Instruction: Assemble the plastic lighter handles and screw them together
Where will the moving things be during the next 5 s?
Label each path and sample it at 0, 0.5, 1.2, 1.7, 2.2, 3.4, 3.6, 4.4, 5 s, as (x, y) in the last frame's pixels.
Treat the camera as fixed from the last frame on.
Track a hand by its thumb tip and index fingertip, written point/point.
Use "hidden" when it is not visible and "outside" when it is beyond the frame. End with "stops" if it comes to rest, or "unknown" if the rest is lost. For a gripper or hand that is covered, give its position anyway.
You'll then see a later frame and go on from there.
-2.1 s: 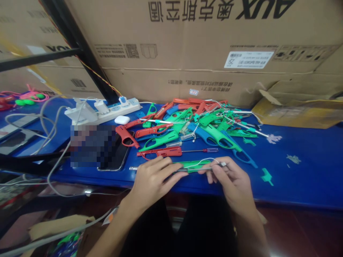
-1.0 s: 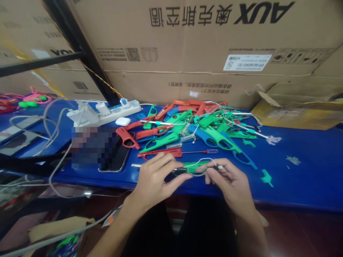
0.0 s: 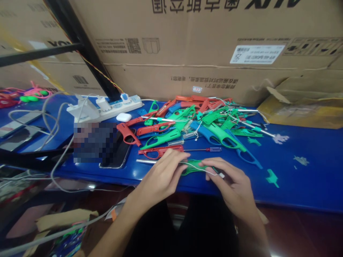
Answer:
green plastic lighter handle half: (195, 166) (193, 171) (190, 175) (191, 169) stops
metal nozzle tube with white wire and igniter: (181, 163) (178, 166) (176, 164) (188, 111) (189, 117) (188, 117) (188, 119) (186, 117) (186, 120)
left hand: (184, 168)/(191, 158) (183, 170)/(178, 164) (184, 168)/(183, 162) (192, 114)/(189, 115) (194, 121)/(195, 121) (194, 121)/(194, 119) (195, 123)/(193, 123) (190, 120)/(192, 117) (193, 125)/(198, 118)
right hand: (207, 169)/(200, 166) (208, 168)/(200, 168) (198, 175)/(198, 170) (200, 112)/(199, 117) (198, 120)/(193, 117) (202, 124)/(196, 121) (201, 125)/(195, 120) (201, 118)/(199, 123) (199, 120)/(198, 125)

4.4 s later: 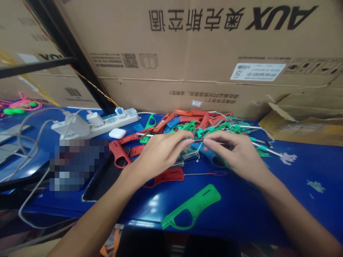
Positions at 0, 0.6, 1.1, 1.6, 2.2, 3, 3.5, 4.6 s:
green plastic lighter handle half: (193, 207) (193, 207) (193, 207) (193, 207) (193, 207) (193, 207) (202, 202) (200, 199)
metal nozzle tube with white wire and igniter: (188, 140) (187, 144) (190, 147) (187, 140) (178, 137) (175, 185) (175, 188) (174, 186)
left hand: (191, 144)/(193, 139) (195, 150)/(200, 141) (194, 152)/(201, 143) (189, 143)/(196, 137) (176, 140)/(176, 139) (180, 189)/(180, 186) (179, 190)/(181, 186) (176, 190)/(181, 183)
right hand: (204, 142)/(202, 147) (202, 144)/(201, 149) (200, 147)/(201, 153) (215, 130)/(204, 134) (208, 151)/(205, 150) (209, 197)/(205, 194) (215, 198)/(206, 189) (212, 196)/(205, 185)

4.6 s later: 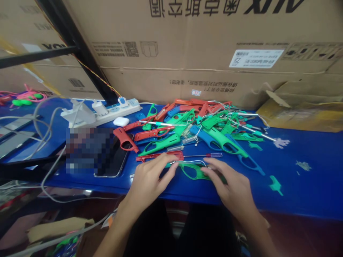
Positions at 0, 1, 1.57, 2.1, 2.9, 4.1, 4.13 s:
right hand: (207, 169)/(201, 162) (207, 170)/(201, 169) (205, 177)/(204, 178) (207, 176)/(201, 176) (208, 176)/(207, 177) stops

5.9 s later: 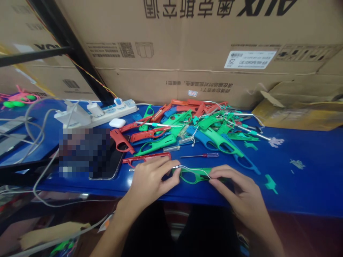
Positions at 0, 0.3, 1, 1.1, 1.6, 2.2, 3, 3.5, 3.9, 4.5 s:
left hand: (178, 167)/(179, 166) (178, 168)/(181, 162) (178, 169)/(180, 165) (177, 169)/(179, 166) (177, 170)/(179, 168) (174, 173)/(182, 165) (174, 169)/(180, 166) stops
right hand: (211, 179)/(210, 180) (211, 179)/(210, 179) (211, 179)/(209, 179) (210, 180)/(209, 180) (207, 178)/(208, 180) (205, 177)/(203, 179) (204, 176)/(202, 179) (205, 176)/(204, 180) (205, 176)/(202, 179) (206, 184)/(198, 176)

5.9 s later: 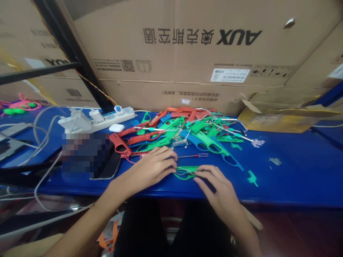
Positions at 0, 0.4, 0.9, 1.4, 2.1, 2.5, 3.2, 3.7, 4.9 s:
left hand: (176, 170)/(176, 171) (175, 171)/(174, 175) (176, 170)/(176, 174) (171, 169)/(174, 171) (177, 172)/(178, 171) (179, 161)/(181, 163) (182, 172)/(181, 172) (183, 169)/(180, 170) (187, 167)/(185, 164)

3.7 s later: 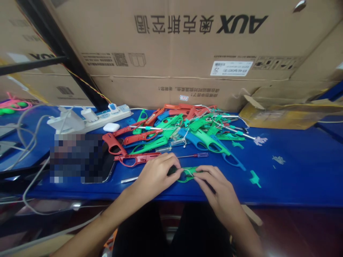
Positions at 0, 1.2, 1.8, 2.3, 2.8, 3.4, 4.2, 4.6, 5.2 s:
metal nozzle tube with white wire and igniter: (166, 174) (167, 172) (167, 168) (167, 169) (167, 168) (168, 166) stops
left hand: (182, 170)/(179, 171) (186, 168)/(183, 164) (172, 170)/(173, 162) (167, 169)/(171, 168) (165, 170)/(171, 168) (166, 168)/(171, 165) (168, 170)/(173, 166) stops
right hand: (198, 178)/(192, 179) (195, 180)/(189, 173) (195, 180)/(189, 171) (195, 180)/(189, 172) (195, 180)/(189, 172) (194, 180)/(190, 169) (191, 164)/(187, 166) (175, 166)/(174, 171) (175, 163)/(173, 166)

